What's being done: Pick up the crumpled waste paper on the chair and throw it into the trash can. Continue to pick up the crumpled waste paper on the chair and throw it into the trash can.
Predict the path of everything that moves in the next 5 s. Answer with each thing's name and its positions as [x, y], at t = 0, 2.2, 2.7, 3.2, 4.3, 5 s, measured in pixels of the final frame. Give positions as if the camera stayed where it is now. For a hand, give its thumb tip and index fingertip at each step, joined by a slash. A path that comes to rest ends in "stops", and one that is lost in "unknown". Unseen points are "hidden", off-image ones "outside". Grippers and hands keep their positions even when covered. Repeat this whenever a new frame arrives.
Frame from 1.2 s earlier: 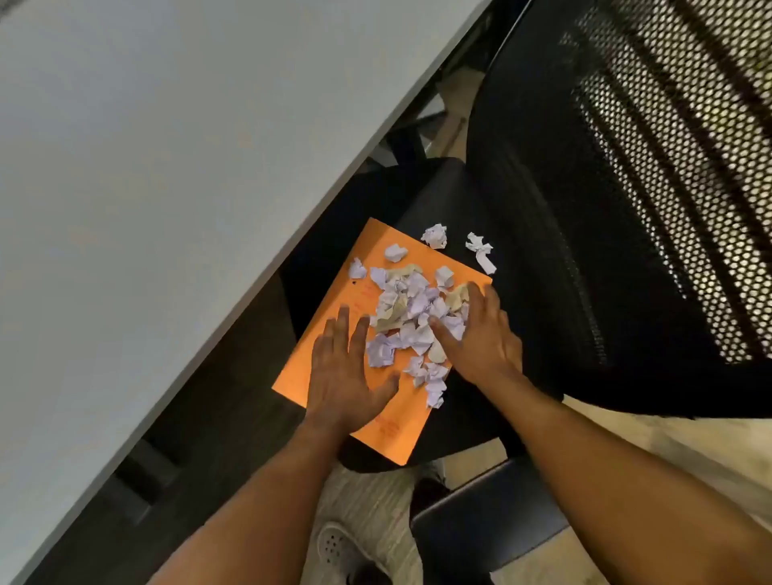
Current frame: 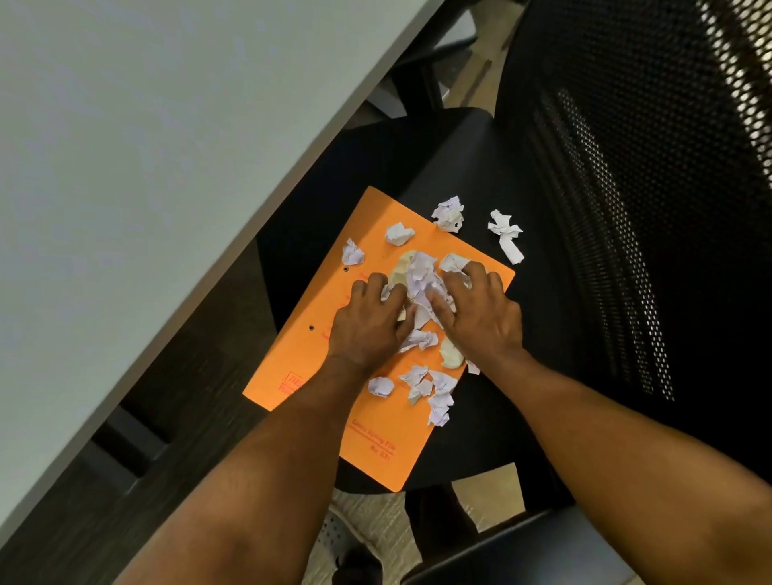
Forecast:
white and yellow crumpled paper bunch: [399, 287] outside outside outside hidden hidden
white crumpled paper bunch: [434, 286] outside outside outside hidden hidden
left hand: [409, 306]/[393, 298] outside outside outside [230, 533]/[229, 502] [463, 429]/[423, 361]
right hand: [434, 294]/[448, 277] outside outside outside [191, 516]/[216, 454] [439, 343]/[477, 314]

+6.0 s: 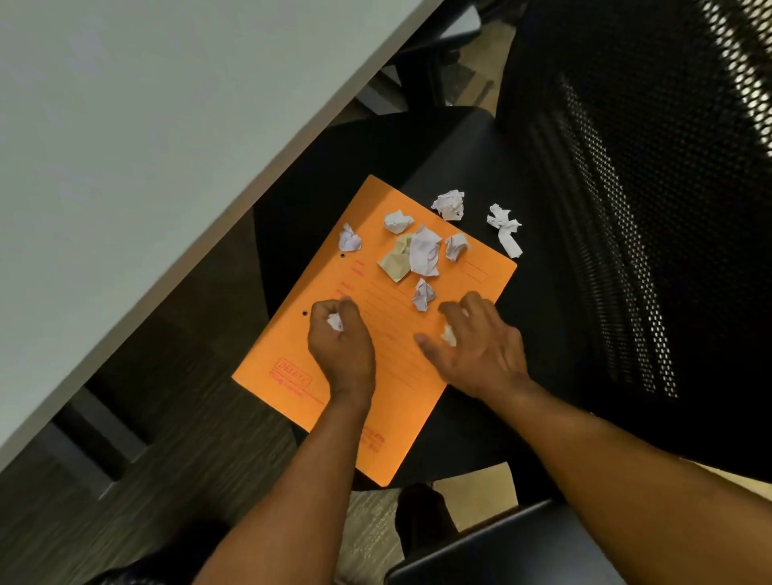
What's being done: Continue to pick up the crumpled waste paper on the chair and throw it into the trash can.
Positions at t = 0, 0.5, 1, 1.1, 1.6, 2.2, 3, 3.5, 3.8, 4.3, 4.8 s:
handful of crumpled paper scraps: [335, 322] [371, 326] [377, 267] [379, 256] [278, 347] [118, 495] outside hidden hidden hidden hidden
handful of crumpled paper scraps: [450, 334] [432, 293] [414, 251] [412, 262] [413, 301] [33, 518] outside outside hidden hidden hidden
left hand: [342, 298]/[352, 311] [395, 326]/[379, 340] [390, 222]/[369, 210] [392, 250]/[372, 238] [393, 323]/[382, 302] [125, 461]/[136, 488] outside outside outside outside outside
right hand: [421, 331]/[443, 313] [438, 322]/[451, 319] [402, 247]/[429, 230] [394, 277]/[419, 252] [426, 310]/[426, 301] [151, 435]/[127, 409] outside outside outside outside outside

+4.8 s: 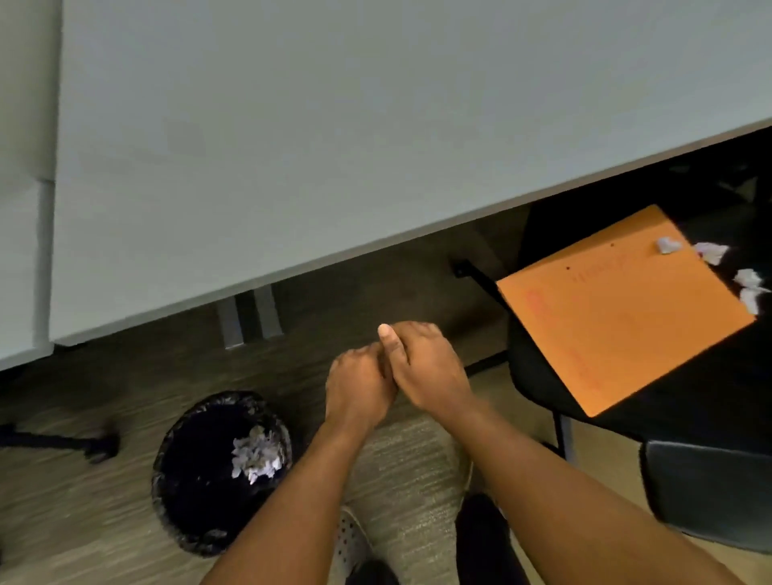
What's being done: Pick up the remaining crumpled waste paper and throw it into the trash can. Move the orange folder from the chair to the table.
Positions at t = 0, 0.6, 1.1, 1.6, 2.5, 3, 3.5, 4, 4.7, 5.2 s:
white crumpled paper ball: [710, 252] [710, 252] [710, 252] [697, 240] [480, 241] hidden hidden hidden hidden hidden
twisted white paper scrap: [750, 289] [750, 289] [732, 277] [730, 283] hidden hidden hidden hidden hidden hidden
left hand: [393, 354]/[393, 367] [635, 290]/[616, 250] [687, 286]/[689, 231] [714, 253]/[699, 246] [487, 242]/[477, 245] [208, 432]/[231, 470] [212, 509]/[185, 487] [229, 478]/[236, 475] [445, 326]/[446, 333] [530, 289]/[499, 269]
right hand: [385, 326]/[381, 339] [704, 259]/[713, 248] [723, 271]/[751, 264] [734, 268]/[736, 282] [493, 248]/[501, 263] [236, 399]/[264, 432] [185, 506]/[194, 474] [215, 472]/[234, 444] [443, 305]/[450, 297] [622, 333]/[661, 353]

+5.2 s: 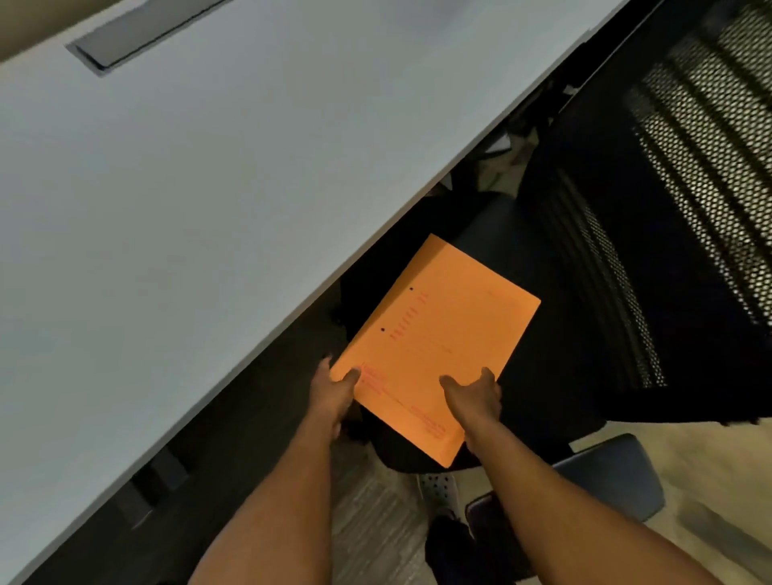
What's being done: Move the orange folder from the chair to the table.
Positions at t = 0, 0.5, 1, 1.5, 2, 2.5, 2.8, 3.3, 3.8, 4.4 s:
orange folder: [437, 344] [464, 343] [460, 354] [179, 304] outside outside [18, 125] [21, 131] [39, 132] [39, 132]
left hand: [357, 370]/[328, 356] [379, 379]/[384, 359] [325, 486]/[351, 441] [1, 514]/outside outside outside outside [27, 206]/outside [14, 224]/outside outside
right hand: [445, 374]/[488, 368] [509, 377]/[536, 364] [562, 392]/[592, 350] [294, 355]/[312, 265] [81, 169]/[96, 122] [60, 95]/[73, 68] [79, 107]/[91, 81] [89, 149]/[104, 110] [58, 172]/[88, 141] [14, 270]/[59, 203]

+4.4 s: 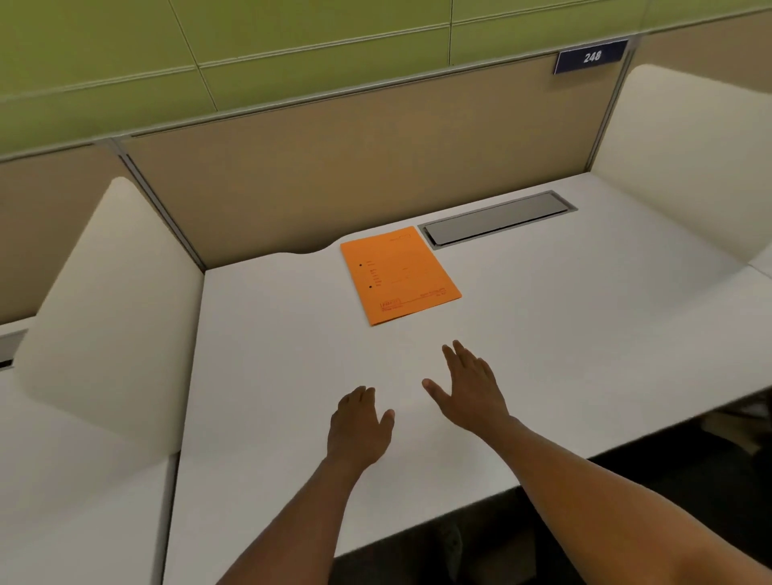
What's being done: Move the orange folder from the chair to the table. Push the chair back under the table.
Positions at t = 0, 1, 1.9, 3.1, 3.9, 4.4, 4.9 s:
black mesh office chair: [700, 489] [700, 489] [700, 489] [700, 489] outside outside hidden
left hand: [389, 408]/[367, 387] outside/[437, 576] outside unknown
right hand: [427, 378]/[449, 345] outside/[541, 516] outside unknown

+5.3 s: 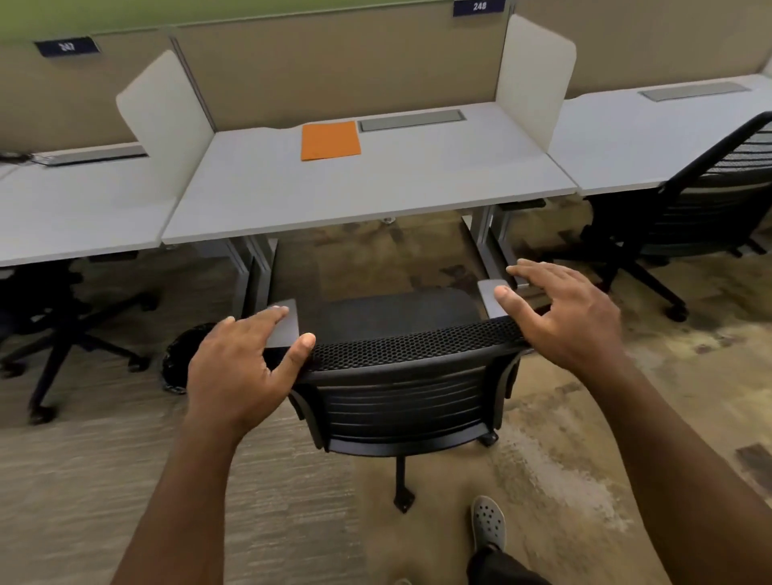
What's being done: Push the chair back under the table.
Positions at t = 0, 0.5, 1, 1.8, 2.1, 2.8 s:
black mesh office chair: [408, 386] [380, 351] [350, 273] [339, 210] [333, 196] [334, 184]
left hand: [306, 335]/[283, 311] [280, 288]/[252, 250] [255, 215]/[236, 185] [266, 156]/[258, 185] [274, 144]/[268, 172] [274, 138]/[272, 160]
right hand: [501, 287]/[512, 265] [463, 242]/[482, 207] [400, 198]/[422, 225] [381, 142]/[402, 167] [382, 129]/[400, 154] [381, 113]/[402, 141]

